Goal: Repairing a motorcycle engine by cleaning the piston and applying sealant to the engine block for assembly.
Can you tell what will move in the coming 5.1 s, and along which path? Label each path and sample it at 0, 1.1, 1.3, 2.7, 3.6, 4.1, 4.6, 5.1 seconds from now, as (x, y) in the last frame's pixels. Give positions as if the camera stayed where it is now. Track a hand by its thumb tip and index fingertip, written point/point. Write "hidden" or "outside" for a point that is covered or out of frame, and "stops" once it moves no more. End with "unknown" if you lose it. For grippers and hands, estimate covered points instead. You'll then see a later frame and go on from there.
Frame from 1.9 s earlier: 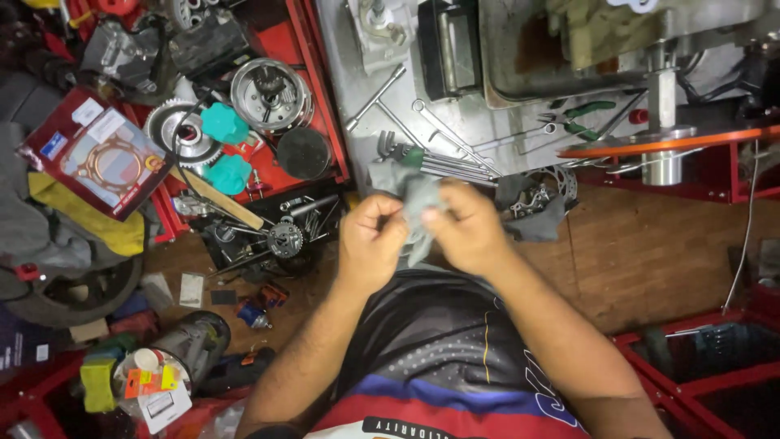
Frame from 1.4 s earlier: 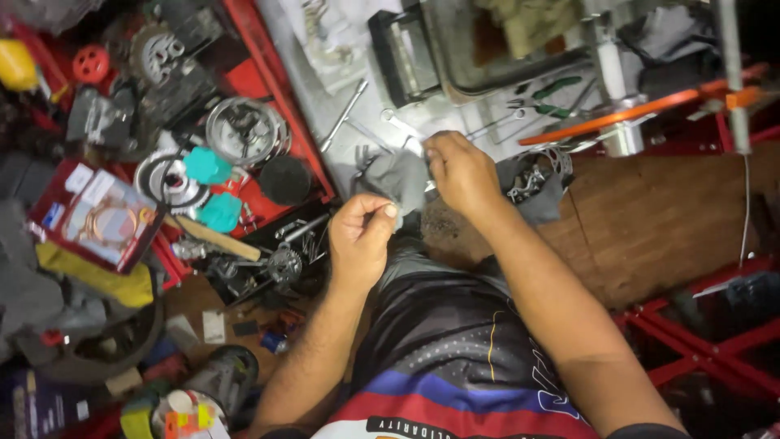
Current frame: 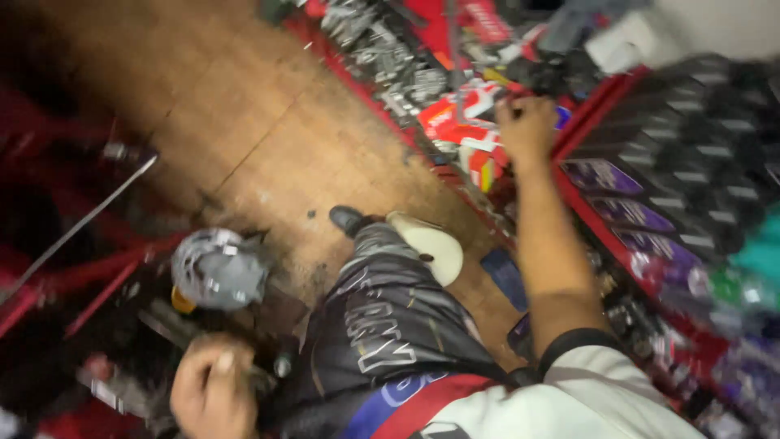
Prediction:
red-handled needle-nose pliers: hidden (515, 123) (336, 275) outside outside outside outside outside
left hand: (233, 353)/(238, 357) outside outside outside outside outside outside outside
right hand: (508, 105)/(512, 103) (515, 96)/(502, 96) (363, 280)/(336, 275) outside outside outside outside outside

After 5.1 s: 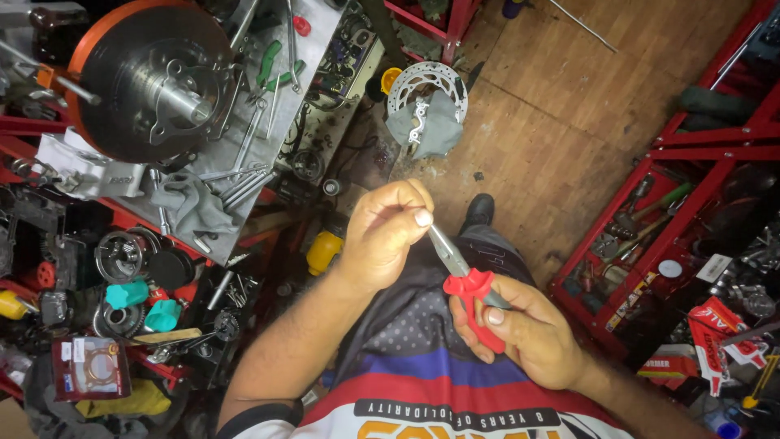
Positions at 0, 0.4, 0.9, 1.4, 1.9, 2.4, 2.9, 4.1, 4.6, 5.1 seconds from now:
red-handled needle-nose pliers: (468, 283) (472, 275) (477, 256) (499, 271) (510, 260) (510, 275) (513, 287) (525, 285) (531, 279) (545, 274)
small wire circlip: (430, 221) (435, 210) (431, 187) (433, 181) (450, 208) (455, 222) (463, 241) (492, 252) (519, 272) (539, 278)
left hand: (431, 216)/(417, 229) (439, 206)/(421, 222) (419, 182)/(420, 192) (423, 184)/(418, 195) (440, 211)/(433, 220) (447, 220)/(441, 229) (456, 236)/(447, 242) (474, 243)/(477, 248) (517, 297)/(524, 267) (543, 287)/(540, 269)
right hand: (485, 313)/(450, 306) (489, 305)/(453, 290) (498, 290)/(459, 286) (536, 307)/(476, 278) (523, 299)/(505, 288) (528, 310)/(512, 306) (530, 321)/(523, 325) (523, 312)/(520, 312) (523, 308)/(530, 298) (555, 304)/(534, 293)

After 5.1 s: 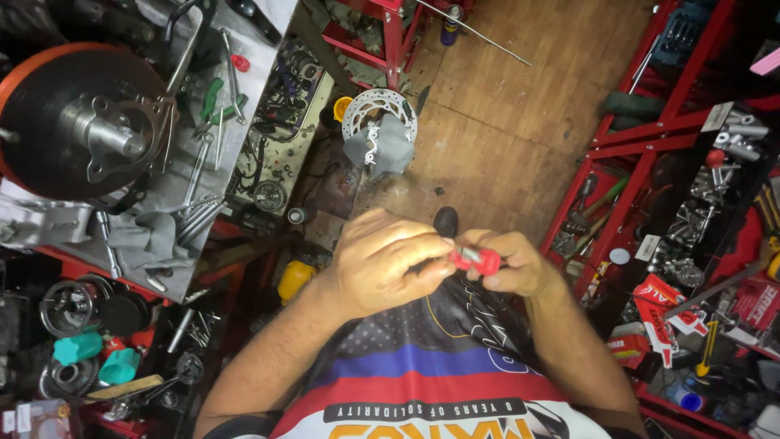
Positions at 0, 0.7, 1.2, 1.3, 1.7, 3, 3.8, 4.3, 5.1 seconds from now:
red-handled needle-nose pliers: (475, 259) (668, 294) (677, 283) (656, 281) (647, 273) (615, 272) (622, 265) (629, 267) (618, 252)
small wire circlip: (451, 254) (568, 207) (682, 208) (714, 216) (685, 228) (620, 250) (632, 246) (632, 247) (657, 230)
left hand: (454, 260)/(452, 246) (571, 206)/(563, 198) (670, 207)/(689, 199) (706, 219)/(714, 212) (681, 230)/(695, 219) (660, 246)/(675, 235) (664, 245)/(674, 223) (658, 247)/(664, 225) (657, 234)/(667, 215)
right hand: (486, 284)/(470, 279) (663, 299)/(661, 302) (679, 305)/(661, 290) (672, 307)/(642, 289) (667, 301)/(634, 287) (602, 282)/(592, 271) (601, 264)/(594, 258) (607, 263)/(593, 257) (608, 258)/(600, 229)

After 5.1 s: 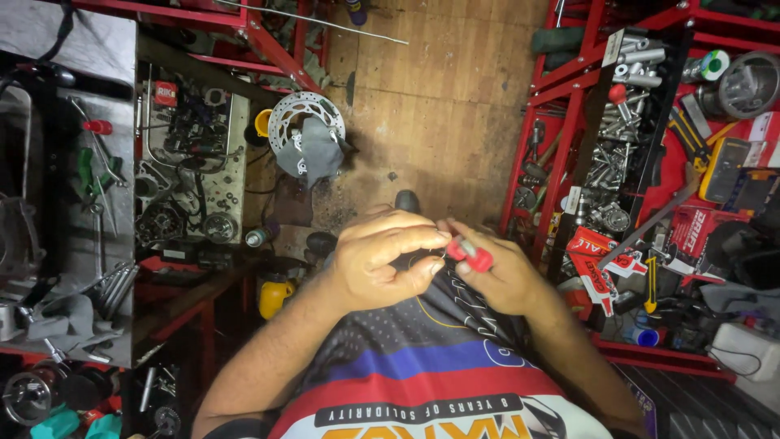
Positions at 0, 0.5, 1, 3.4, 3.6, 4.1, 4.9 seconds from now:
red-handled needle-nose pliers: (469, 254) (496, 274) (493, 260) hidden hidden hidden hidden
small wire circlip: (441, 255) (472, 257) hidden hidden hidden hidden hidden
left hand: (444, 257)/(447, 238) (465, 261)/(477, 240) (471, 271)/(483, 253) unknown
right hand: (458, 263)/(451, 232) (480, 283)/(476, 244) (483, 270)/(480, 234) outside outside outside outside

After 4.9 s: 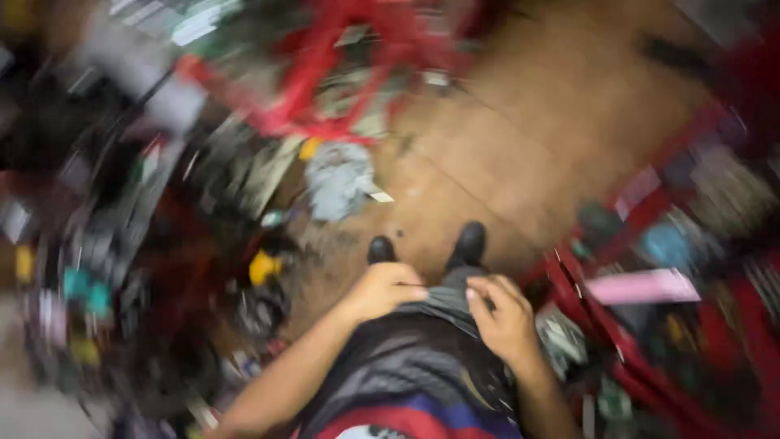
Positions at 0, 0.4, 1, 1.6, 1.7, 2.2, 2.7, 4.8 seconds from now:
left hand: (424, 295)/(417, 294) (340, 284)/(338, 280) (152, 298)/(160, 294) (123, 286)/(130, 280) (104, 279)/(109, 274) (64, 279)/(69, 272) (105, 287)/(107, 284) unknown
right hand: (476, 293)/(473, 284) (342, 281)/(339, 276) (165, 290)/(170, 289) (131, 265)/(139, 264) (117, 267)/(126, 267) (85, 276)/(87, 277) (110, 286)/(117, 286) (760, 403)/(746, 412)

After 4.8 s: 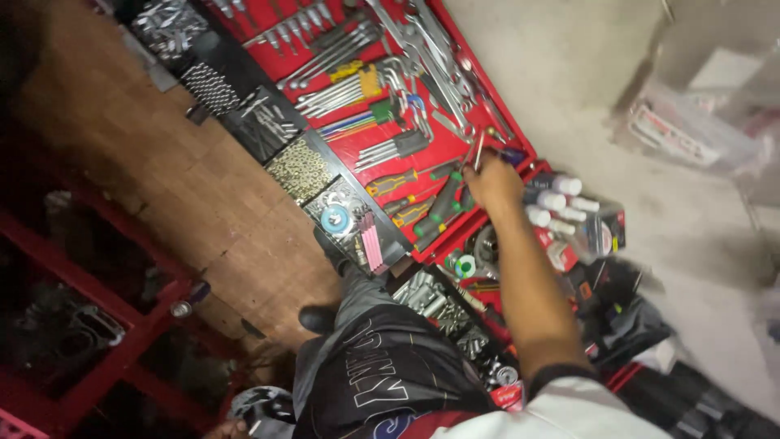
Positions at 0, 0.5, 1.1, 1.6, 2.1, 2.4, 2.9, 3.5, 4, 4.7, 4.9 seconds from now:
green and grey screwdriver: (472, 180) (277, 432) outside outside outside outside outside outside outside hidden hidden
right hand: (467, 170)/(478, 172) (286, 433)/(262, 420) outside outside outside outside outside outside outside outside outside

